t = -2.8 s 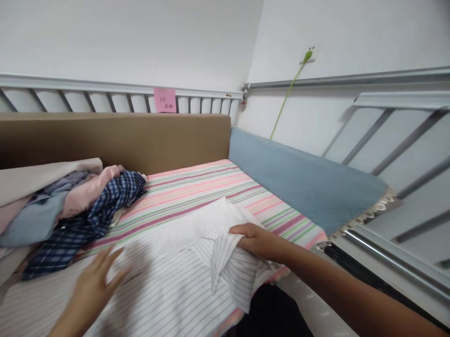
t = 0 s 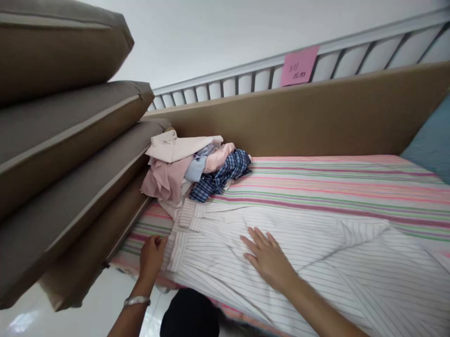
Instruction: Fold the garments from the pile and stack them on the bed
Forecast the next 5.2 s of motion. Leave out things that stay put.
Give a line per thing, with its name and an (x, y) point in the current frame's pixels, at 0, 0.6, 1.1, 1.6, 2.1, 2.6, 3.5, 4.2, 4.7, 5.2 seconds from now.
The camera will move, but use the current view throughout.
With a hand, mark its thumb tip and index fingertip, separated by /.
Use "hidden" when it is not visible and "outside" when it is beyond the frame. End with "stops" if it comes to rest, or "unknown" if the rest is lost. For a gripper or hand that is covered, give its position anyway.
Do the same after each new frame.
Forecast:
white pinstriped collared shirt: (302, 262) (295, 268) (295, 270) (348, 279) (341, 282) (342, 285) (328, 281) (320, 275) (319, 275) (315, 275)
left hand: (165, 236)/(161, 237) (186, 220)/(180, 222) (186, 213)/(185, 217) (316, 267)/(309, 252) (245, 264)/(243, 235) (273, 215)/(272, 222) (252, 249)/(250, 232) (256, 227)/(253, 234) (256, 224)/(255, 224) (250, 220)/(258, 233)
right hand: (245, 254)/(240, 237) (209, 254)/(210, 235) (209, 250)/(211, 233) (294, 223)/(277, 232) (287, 244)/(284, 229) (299, 281)/(295, 242) (290, 218)/(290, 211) (276, 250)/(262, 237) (286, 240)/(272, 221) (279, 208)/(272, 213)

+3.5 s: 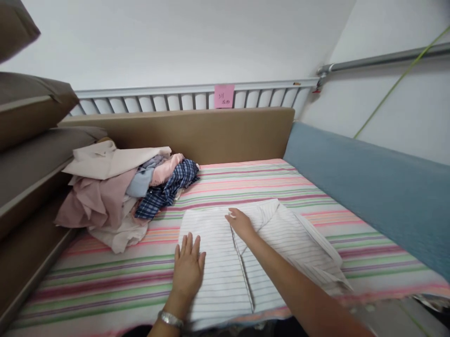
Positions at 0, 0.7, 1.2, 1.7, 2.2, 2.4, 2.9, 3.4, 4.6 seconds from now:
white pinstriped collared shirt: (253, 257) (245, 255) (245, 256) (244, 256) (246, 252) (249, 254) (247, 251) (251, 259) (249, 257)
left hand: (201, 253)/(199, 237) (201, 231)/(199, 239) (199, 228)/(200, 229) (195, 226)/(204, 236) (200, 233)/(203, 233) (200, 244)/(199, 232) (208, 246)/(200, 231) (210, 278)/(210, 256) (245, 243)/(234, 228)
right hand: (227, 216)/(227, 209) (217, 246)/(206, 239) (225, 235)/(214, 221) (218, 209)/(215, 214) (209, 209)/(208, 201) (197, 227)/(195, 215) (184, 225)/(183, 216) (228, 271)/(225, 249) (316, 243)/(314, 245)

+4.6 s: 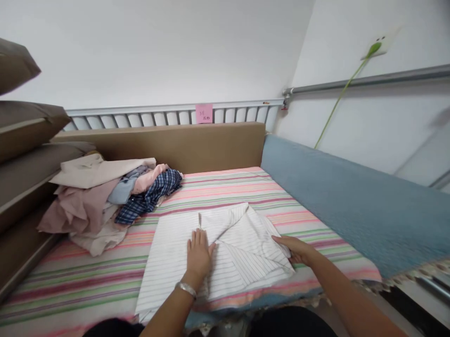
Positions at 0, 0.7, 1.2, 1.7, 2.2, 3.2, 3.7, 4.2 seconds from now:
white pinstriped collared shirt: (214, 255) (199, 250) (184, 255) (180, 257) (182, 259) (189, 258) (199, 264) (201, 263)
left hand: (211, 242)/(204, 229) (192, 219)/(192, 217) (166, 241)/(169, 244) (155, 249)/(157, 248) (150, 254)/(149, 250) unknown
right hand: (271, 238)/(271, 241) (230, 217)/(228, 213) (163, 262)/(162, 255) (175, 258)/(175, 247) (197, 268)/(195, 252) (213, 223)/(213, 218) (264, 262)/(263, 255) (231, 231)/(228, 227)

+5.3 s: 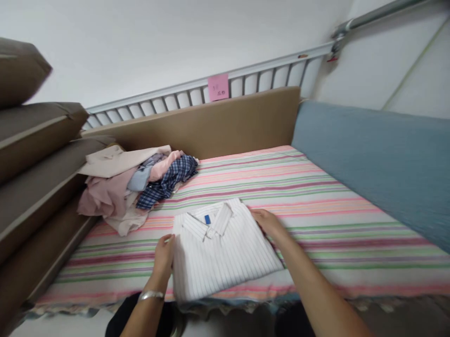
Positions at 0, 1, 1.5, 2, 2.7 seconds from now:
white pinstriped collared shirt: (221, 251) (223, 246) (222, 249) (230, 251) (242, 255)
left hand: (174, 234)/(172, 235) (198, 245)/(193, 232) (180, 238)/(176, 246) (189, 234)/(184, 236) (196, 212)/(198, 221)
right hand: (251, 213)/(247, 214) (265, 230)/(265, 238) (241, 214)/(238, 218) (250, 215)/(246, 213) (264, 220)/(259, 217)

